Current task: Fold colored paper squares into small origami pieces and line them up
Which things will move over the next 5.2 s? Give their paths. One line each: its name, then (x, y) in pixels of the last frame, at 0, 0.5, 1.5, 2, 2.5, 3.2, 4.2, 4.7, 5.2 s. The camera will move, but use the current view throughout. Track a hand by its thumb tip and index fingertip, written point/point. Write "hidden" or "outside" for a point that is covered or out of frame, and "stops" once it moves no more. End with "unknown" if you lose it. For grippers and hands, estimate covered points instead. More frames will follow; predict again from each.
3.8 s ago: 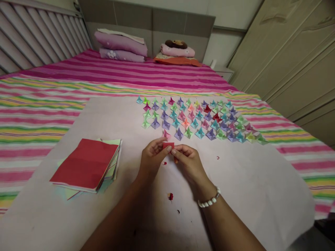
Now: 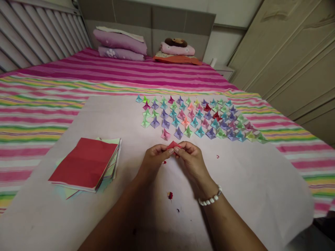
left hand: (174, 149)/(172, 151) (171, 146)/(171, 148) (167, 142)/(169, 146) (170, 148)/(168, 148) (172, 151)/(172, 149) (175, 151)/(169, 152) (171, 148)/(172, 149) (173, 147)/(171, 151) (168, 142)/(165, 152)
right hand: (174, 148)/(176, 149) (177, 145)/(175, 149) (175, 146)/(176, 147) (171, 151)/(174, 149) (175, 150)/(176, 148) (178, 147)/(175, 142) (175, 148)/(176, 147) (175, 148)/(177, 150) (176, 146)/(173, 142)

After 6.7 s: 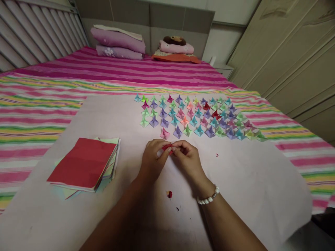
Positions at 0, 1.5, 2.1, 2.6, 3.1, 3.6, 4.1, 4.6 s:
small red origami piece: (167, 147) (168, 152) (168, 151) (168, 150) (169, 151) (168, 148) (171, 138) (174, 126)
left hand: (167, 147)/(171, 144) (161, 150)/(165, 148) (161, 152)/(167, 151) (164, 152)/(166, 150) (163, 153)/(169, 150) (163, 150)/(168, 145) (161, 148)/(163, 141) (184, 170)/(177, 150)
right hand: (172, 148)/(172, 147) (175, 151)/(171, 150) (177, 152)/(169, 153) (176, 153)/(168, 153) (174, 155)/(168, 150) (175, 154)/(170, 153) (176, 147)/(174, 146) (175, 133)/(177, 131)

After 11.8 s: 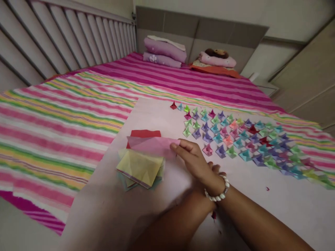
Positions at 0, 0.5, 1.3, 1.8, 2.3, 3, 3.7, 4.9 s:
pink paper square: (153, 145) (237, 138) (233, 162) (242, 158) (231, 158) (228, 165) (228, 152) (223, 154)
right hand: (172, 144)/(175, 155) (258, 150)/(249, 161) (244, 161)/(239, 154) (242, 158)/(242, 152) (245, 162)/(238, 151) (249, 166)/(248, 157) (245, 159)/(243, 158) (244, 160)/(241, 160)

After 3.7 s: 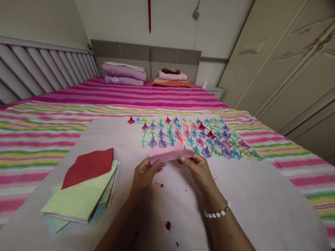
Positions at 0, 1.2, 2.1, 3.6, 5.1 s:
pink paper square: (169, 155) (164, 158) (167, 154) (152, 158) (168, 164)
left hand: (163, 163)/(161, 158) (157, 159)/(157, 156) (154, 158)/(153, 161) (155, 155)/(156, 150) (167, 164)/(164, 176)
right hand: (180, 158)/(181, 156) (179, 158)/(180, 160) (179, 157)/(181, 164) (168, 168)/(162, 164) (169, 165)/(169, 163)

